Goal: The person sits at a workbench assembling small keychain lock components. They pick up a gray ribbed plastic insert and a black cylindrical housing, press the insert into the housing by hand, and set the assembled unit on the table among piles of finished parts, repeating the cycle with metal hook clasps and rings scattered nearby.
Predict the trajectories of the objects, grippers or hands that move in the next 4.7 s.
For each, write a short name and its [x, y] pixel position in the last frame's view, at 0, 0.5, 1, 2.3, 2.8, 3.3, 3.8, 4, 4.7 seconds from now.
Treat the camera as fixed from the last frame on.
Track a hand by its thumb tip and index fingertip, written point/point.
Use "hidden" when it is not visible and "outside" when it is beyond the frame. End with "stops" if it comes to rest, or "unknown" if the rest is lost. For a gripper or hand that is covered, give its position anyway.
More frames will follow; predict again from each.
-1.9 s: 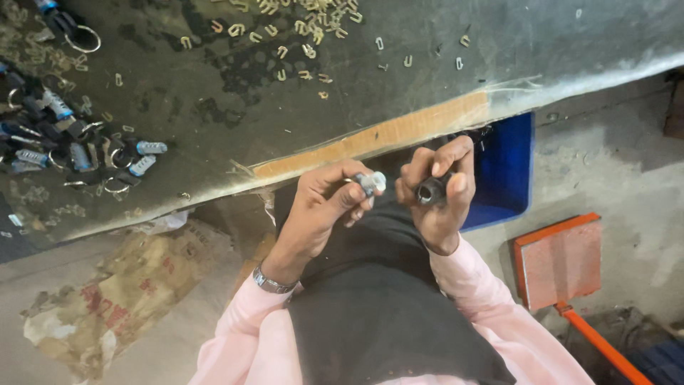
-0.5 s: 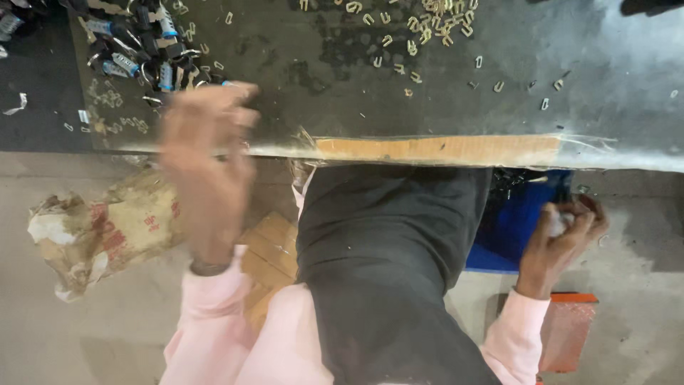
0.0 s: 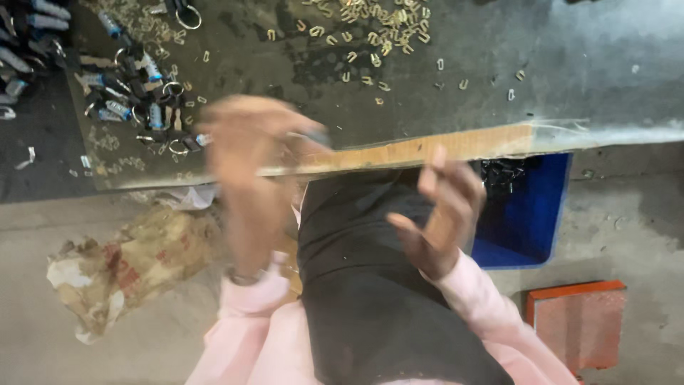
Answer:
gray ribbed lock insert with key: [308, 139] [483, 190] [439, 175] [434, 191] [441, 220] [391, 213] [382, 188] [377, 205] [430, 195]
black cylindrical housing: hidden hidden hidden hidden hidden hidden hidden [522, 138] [451, 202]
left hand: [320, 145]/[311, 133] [410, 189]/[398, 135] [398, 184]/[402, 173] [422, 192]/[425, 184] [431, 221]/[439, 194] [394, 222]/[392, 199] [366, 195]/[390, 173] [367, 206]/[384, 208] [411, 199]/[410, 189]
right hand: [397, 218]/[430, 188] [485, 196]/[464, 190] [447, 186]/[426, 175] [429, 203]/[443, 194] [430, 233]/[442, 219] unknown

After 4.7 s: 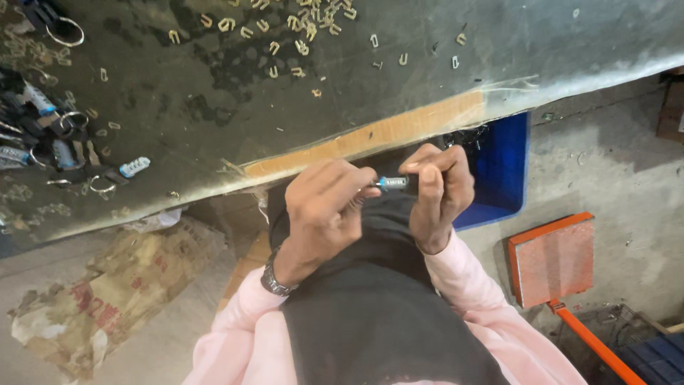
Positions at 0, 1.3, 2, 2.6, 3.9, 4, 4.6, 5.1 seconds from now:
gray ribbed lock insert with key: [133, 168] [376, 155] [406, 171] [379, 177] [379, 205] [369, 214] [339, 169] [366, 193]
left hand: [373, 189]/[370, 180] [318, 173]/[293, 140] [336, 172]/[331, 166] [360, 183]/[360, 170] [387, 215]/[384, 192] [385, 227]/[380, 203] [335, 193]/[354, 172] [349, 206]/[359, 202]
right hand: [426, 164]/[417, 172] [368, 178]/[353, 168] [421, 168]/[394, 171] [386, 191]/[384, 178] [384, 220]/[395, 205] [397, 219]/[405, 199] unknown

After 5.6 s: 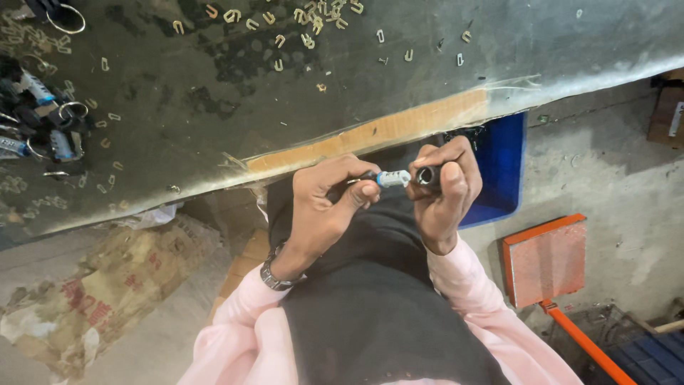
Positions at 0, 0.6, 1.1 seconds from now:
black cylindrical housing: [427, 175] [411, 191] hidden
left hand: [379, 185]/[378, 177] [394, 209]/[400, 191] [81, 127]/[57, 111]
right hand: [456, 164]/[430, 163] [422, 173]/[422, 192] [500, 145]/[500, 136]

